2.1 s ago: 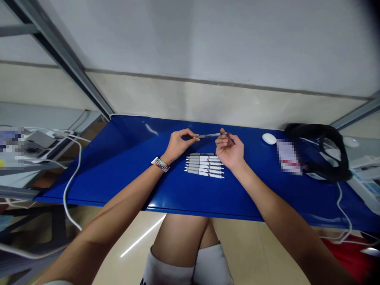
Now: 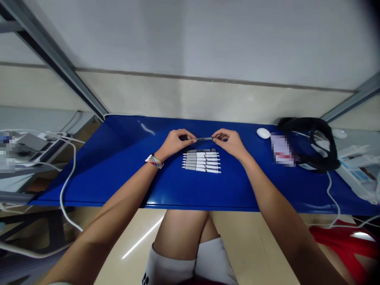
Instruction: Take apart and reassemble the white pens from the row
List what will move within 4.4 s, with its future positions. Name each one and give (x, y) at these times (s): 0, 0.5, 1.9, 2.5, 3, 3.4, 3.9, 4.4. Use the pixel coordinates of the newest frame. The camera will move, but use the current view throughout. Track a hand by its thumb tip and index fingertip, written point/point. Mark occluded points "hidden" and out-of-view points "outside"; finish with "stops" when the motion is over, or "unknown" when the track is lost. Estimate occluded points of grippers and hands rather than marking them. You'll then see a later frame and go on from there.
dark translucent pen: (205, 139) (204, 147) (200, 148) stops
white pen with gray grip: (201, 169) (201, 169) (201, 169) (201, 169) (201, 169) (201, 169) (200, 172) (200, 177)
left hand: (197, 140)/(196, 138) (196, 148)/(194, 148) (186, 137)/(192, 136) (186, 138)/(193, 139) (185, 138)/(191, 141) stops
right hand: (214, 138)/(212, 136) (214, 146)/(212, 147) (212, 143)/(210, 136) (211, 145)/(207, 140) (207, 157)/(202, 156) (204, 174)/(197, 171) (204, 179)/(198, 176) (204, 178)/(204, 179)

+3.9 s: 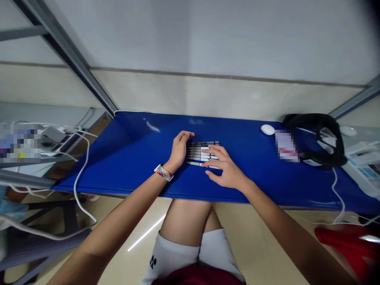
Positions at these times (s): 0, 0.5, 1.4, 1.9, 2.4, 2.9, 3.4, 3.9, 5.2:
white pen with gray grip: (204, 165) (204, 169) (210, 125) (207, 127) (206, 127) (204, 130) (203, 129) (204, 129) (203, 126)
left hand: (189, 133)/(193, 137) (189, 133)/(193, 137) (203, 123)/(205, 124) (200, 126)/(199, 126) (199, 128)/(198, 127) (196, 131)/(195, 133) (192, 121)/(191, 136) (197, 126)/(197, 126) (194, 129)/(193, 122)
right hand: (207, 171)/(202, 168) (207, 170)/(207, 171) (213, 128)/(216, 126) (219, 126)/(219, 125) (218, 126)/(218, 126) (216, 128)/(216, 128) (213, 131)/(214, 129) (215, 129)/(216, 128) (217, 128)/(217, 126)

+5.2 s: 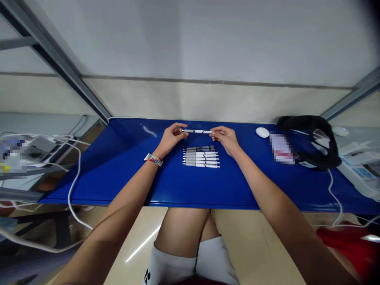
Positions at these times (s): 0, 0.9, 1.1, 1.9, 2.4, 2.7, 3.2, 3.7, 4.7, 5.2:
left hand: (189, 135)/(187, 128) (185, 131)/(184, 130) (185, 131)/(183, 130) (182, 129)/(182, 131) (182, 127)/(181, 132) (183, 129)/(182, 132) (183, 129)/(181, 132) (182, 129)/(182, 132) (184, 130)/(183, 133) (185, 128)/(184, 136)
right hand: (211, 133)/(212, 131) (216, 129)/(215, 128) (216, 129)/(216, 127) (222, 127)/(221, 127) (224, 127)/(223, 127) (225, 127)/(223, 126) (224, 127)/(223, 127) (225, 127)/(223, 127) (221, 128)/(221, 128) (216, 130)/(215, 129)

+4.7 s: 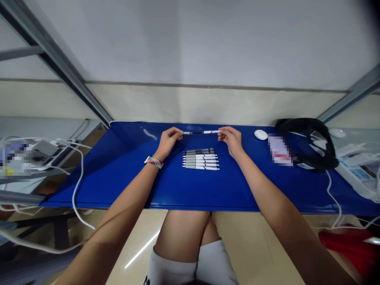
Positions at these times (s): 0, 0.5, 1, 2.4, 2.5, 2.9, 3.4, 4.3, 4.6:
left hand: (184, 132)/(182, 135) (185, 131)/(184, 138) (186, 131)/(186, 140) (185, 131)/(187, 131) (188, 137)/(187, 129) (189, 137)/(187, 128) (190, 138)/(189, 136) stops
right hand: (220, 130)/(220, 130) (215, 132)/(214, 132) (213, 134)/(212, 132) (211, 134)/(210, 133) (211, 134)/(210, 133) (210, 135)/(210, 133) (211, 135)/(210, 134) (215, 131)/(210, 128) (218, 129)/(214, 128)

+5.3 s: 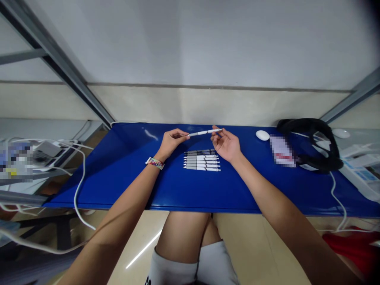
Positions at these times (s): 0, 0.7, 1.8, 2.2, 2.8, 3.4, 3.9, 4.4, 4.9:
white pen with gray grip: (205, 132) (205, 133) (204, 133) (203, 133) (204, 132) (205, 133) (202, 143) (202, 151) (202, 152)
left hand: (191, 138)/(188, 136) (191, 138)/(188, 136) (191, 138)/(188, 136) (191, 138)/(188, 136) (191, 137)/(188, 136) (191, 138)/(189, 136) (192, 143)/(192, 139) (193, 149)/(194, 151) (191, 149)/(193, 152)
right hand: (221, 128)/(214, 128) (221, 127)/(214, 128) (219, 129)/(215, 128) (219, 129)/(216, 127) (218, 126)/(216, 128) (220, 124)/(216, 128) (211, 142)/(210, 141) (212, 147)/(210, 148) (212, 147)/(210, 150)

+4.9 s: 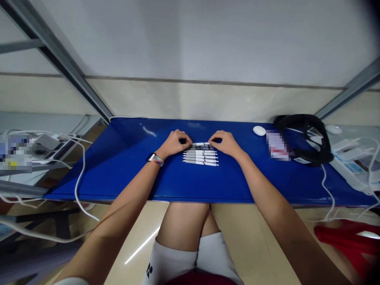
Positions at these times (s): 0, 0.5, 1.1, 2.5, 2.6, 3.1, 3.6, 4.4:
white pen with gray grip: (201, 163) (201, 163) (201, 163) (204, 140) (204, 138) (199, 131) stops
left hand: (190, 144)/(192, 146) (190, 141)/(192, 143) (189, 140)/(192, 132) (194, 136)/(195, 134) (194, 136)/(195, 136) (189, 132)/(190, 130) (186, 126)/(187, 136) (187, 127)/(188, 136)
right hand: (210, 142)/(208, 144) (212, 136)/(211, 139) (198, 164)/(198, 165) (203, 139)/(202, 139) (203, 138)/(202, 138) (210, 130)/(209, 129) (207, 132)/(207, 130) (210, 131)/(209, 129)

